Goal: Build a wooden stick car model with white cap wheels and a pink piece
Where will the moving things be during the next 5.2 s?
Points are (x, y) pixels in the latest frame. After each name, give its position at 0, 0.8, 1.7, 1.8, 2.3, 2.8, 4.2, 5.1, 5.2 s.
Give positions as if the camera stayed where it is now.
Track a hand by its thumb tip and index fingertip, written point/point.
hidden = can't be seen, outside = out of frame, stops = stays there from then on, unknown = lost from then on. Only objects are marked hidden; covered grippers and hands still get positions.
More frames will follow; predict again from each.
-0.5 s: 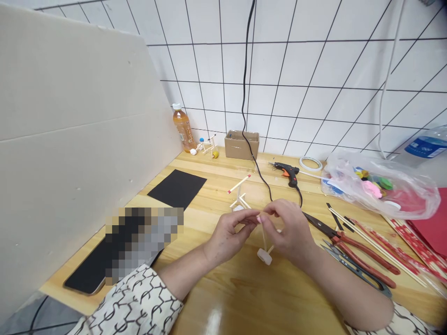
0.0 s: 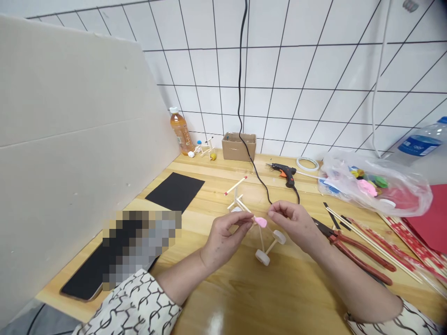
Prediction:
wooden stick car model with white cap wheels and pink seat: (254, 220) (256, 219) (256, 219) (255, 219) (248, 214) (239, 208) (209, 159) (201, 154) (199, 155)
left hand: (252, 224)/(255, 219) (252, 226)/(260, 223) (249, 228)/(258, 219) (249, 228)/(256, 216) (246, 230)/(249, 221) (248, 222)/(241, 225) (216, 160)/(213, 159) (207, 156)/(203, 156) (210, 160)/(205, 158)
right hand: (270, 214)/(269, 219) (264, 226)/(259, 229) (261, 224)/(260, 230) (261, 223)/(259, 229) (252, 220)/(249, 221) (258, 219)/(255, 218) (259, 227)/(253, 232) stops

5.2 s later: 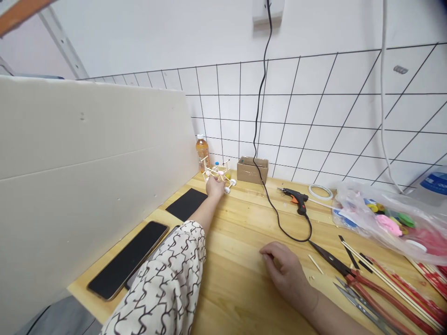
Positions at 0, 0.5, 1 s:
left hand: (225, 180)/(221, 178) (265, 249)/(265, 248) (261, 253)/(264, 256)
right hand: (268, 253)/(262, 258) (283, 241)/(277, 239) (382, 260)/(374, 254)

